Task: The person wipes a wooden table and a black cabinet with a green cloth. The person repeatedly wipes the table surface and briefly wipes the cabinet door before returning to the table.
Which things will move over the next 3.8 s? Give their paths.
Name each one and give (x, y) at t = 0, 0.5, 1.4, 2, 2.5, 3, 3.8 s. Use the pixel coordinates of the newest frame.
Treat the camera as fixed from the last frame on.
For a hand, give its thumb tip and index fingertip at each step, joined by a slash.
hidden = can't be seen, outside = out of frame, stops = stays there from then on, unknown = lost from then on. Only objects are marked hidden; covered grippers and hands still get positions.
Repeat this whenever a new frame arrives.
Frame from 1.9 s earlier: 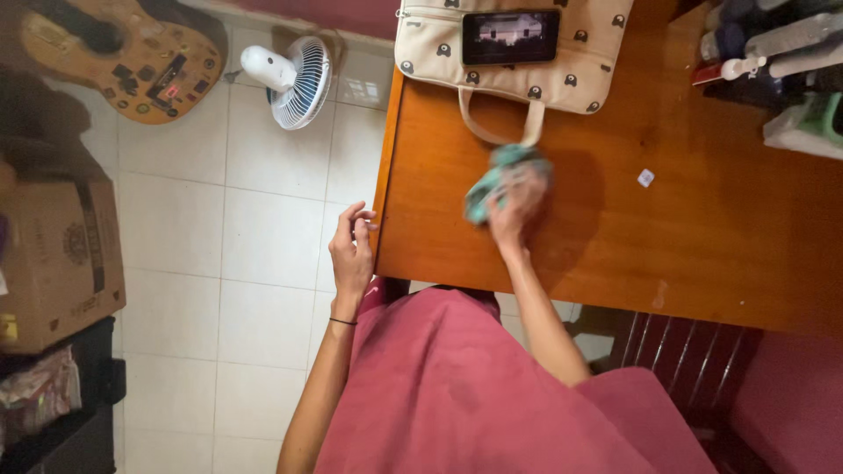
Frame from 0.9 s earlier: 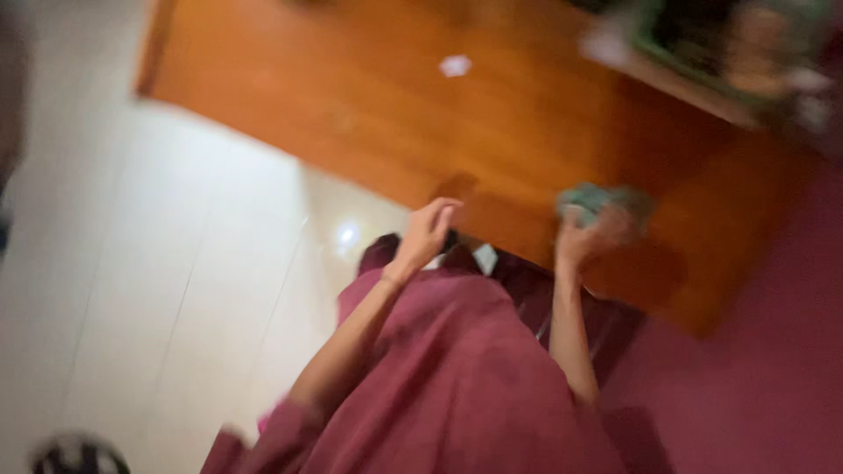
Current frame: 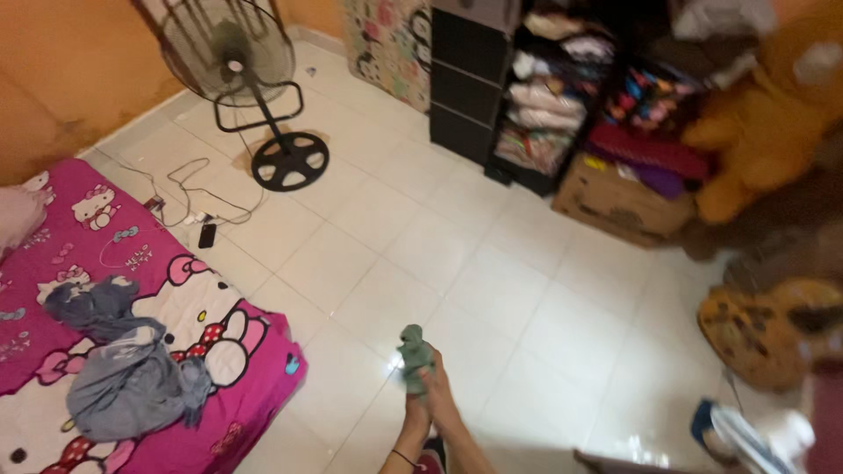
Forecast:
green cloth: (416, 358) (505, 143) outside outside outside outside outside
left hand: (420, 359)/(422, 342) (333, 148)/(344, 138) outside outside outside outside outside
right hand: (428, 373)/(431, 350) (534, 131)/(525, 124) outside outside outside outside outside

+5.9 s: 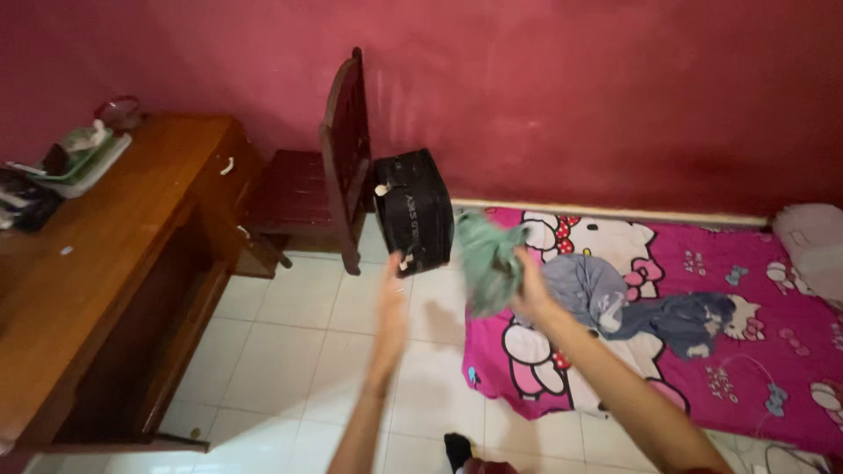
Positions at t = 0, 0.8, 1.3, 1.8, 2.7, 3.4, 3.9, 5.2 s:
green cloth: (489, 261) (436, 42) outside outside (323, 156) (135, 468) (138, 367) (186, 249)
left hand: (409, 288)/(400, 264) (424, 65)/(421, 42) outside outside (216, 273)/(198, 274) outside (86, 452)/(90, 442) (190, 272)/(188, 273)
right hand: (516, 247)/(497, 246) (443, 40)/(441, 32) outside outside (323, 153)/(312, 150) outside (141, 380)/(128, 362) (190, 273)/(181, 262)

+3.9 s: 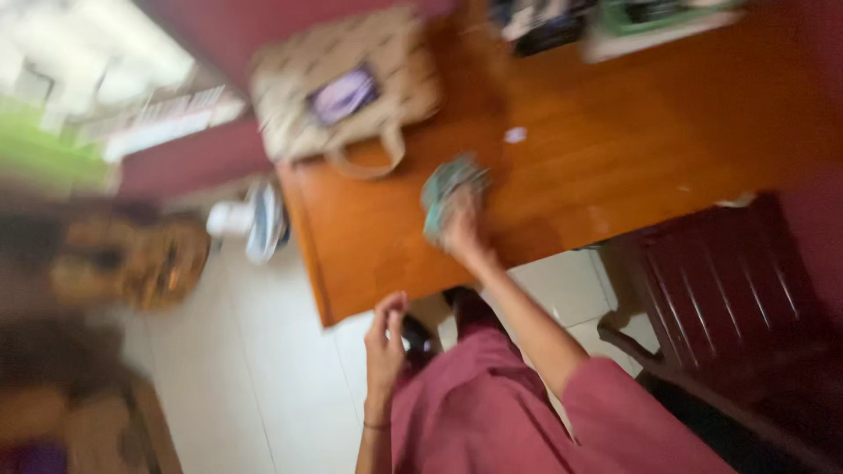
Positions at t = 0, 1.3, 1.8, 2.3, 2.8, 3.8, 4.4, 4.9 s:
green cloth: (452, 195) (597, 120) (358, 279) (452, 279) (672, 229) (488, 230) (425, 305) (452, 278)
left hand: (396, 309)/(402, 294) (633, 245)/(625, 235) (471, 394)/(465, 379) (463, 319)/(467, 309) (699, 238)/(699, 231) (580, 324)/(563, 316) (416, 310)/(405, 291) (474, 311)/(467, 276)
right hand: (440, 208)/(452, 181) (566, 146)/(574, 122) (398, 320)/(371, 320) (483, 310)/(458, 296) (652, 250)/(661, 227) (507, 248)/(488, 239) (497, 228)/(484, 210) (533, 253)/(537, 239)

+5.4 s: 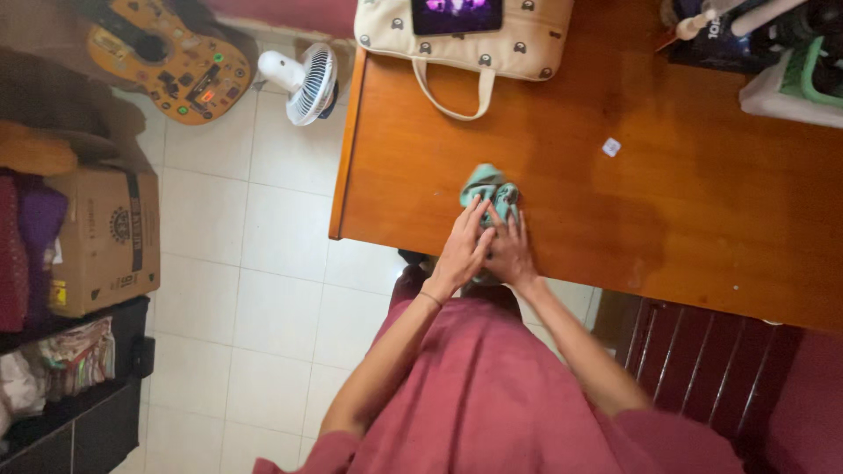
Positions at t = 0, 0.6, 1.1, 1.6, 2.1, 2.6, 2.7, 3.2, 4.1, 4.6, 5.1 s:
green cloth: (490, 198) (361, 135) (428, 207) (458, 217) (582, 259) (581, 235) (592, 200) (372, 192) (374, 140) (404, 161) (522, 190)
left hand: (487, 232)/(480, 203) (257, 234)/(267, 219) (245, 205)/(260, 198) (349, 234)/(362, 229) (520, 247)/(527, 239) (525, 297)/(522, 284) (506, 294)/(498, 275) (412, 225)/(395, 190) (398, 177)/(393, 160) (426, 197)/(419, 173) (543, 232)/(534, 213)
right hand: (474, 252)/(474, 223) (357, 143)/(360, 119) (426, 219)/(432, 205) (446, 224)/(461, 207) (584, 267)/(601, 245) (583, 242)/(592, 223) (584, 203)/(607, 197) (420, 132)/(416, 109) (512, 179)/(530, 163) (502, 182)/(524, 163) (560, 256)/(574, 217)

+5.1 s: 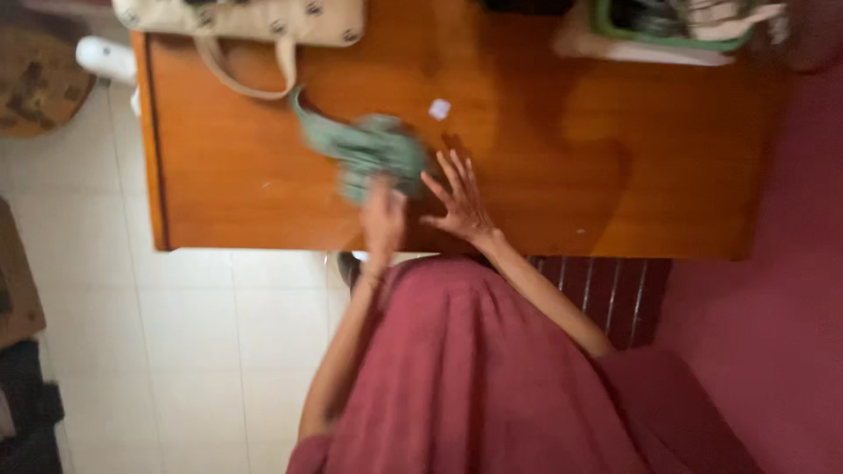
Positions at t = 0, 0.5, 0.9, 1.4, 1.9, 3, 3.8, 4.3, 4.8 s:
green cloth: (369, 153) (719, 260) (453, 185) (239, 168) (191, 189) outside outside hidden hidden
left hand: (398, 195)/(388, 175) (459, 251)/(462, 241) (359, 307)/(362, 293) (191, 385)/(194, 368) (136, 382)/(138, 366) outside outside outside outside
right hand: (421, 217)/(425, 175) (696, 231)/(728, 237) (435, 200)/(441, 182) (230, 209)/(222, 187) (221, 214)/(193, 200) outside outside unknown

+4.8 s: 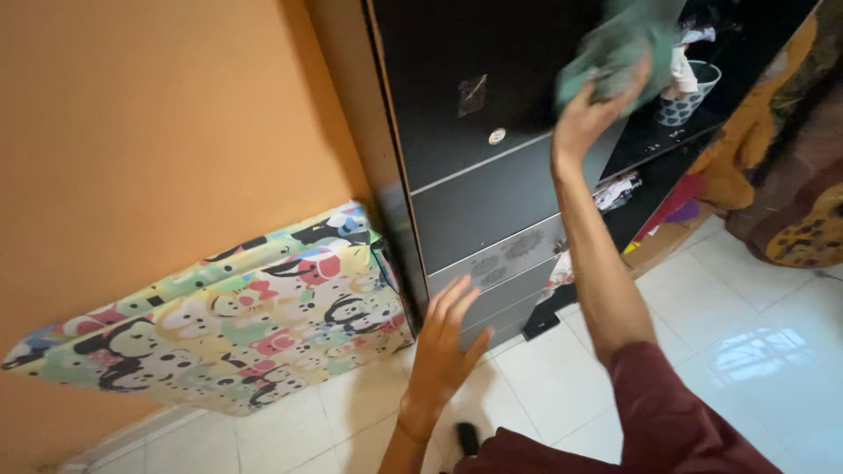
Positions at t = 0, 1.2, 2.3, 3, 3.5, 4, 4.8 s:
green cloth: (622, 58) (611, 150) (635, 62) (738, 395) outside outside outside
left hand: (489, 332)/(477, 289) (616, 162)/(603, 153) (496, 269)/(483, 223) (670, 367)/(666, 349) outside outside outside
right hand: (594, 70)/(648, 55) (800, 225)/(787, 210) (595, 98)/(658, 55) (757, 385)/(736, 375) outside outside outside

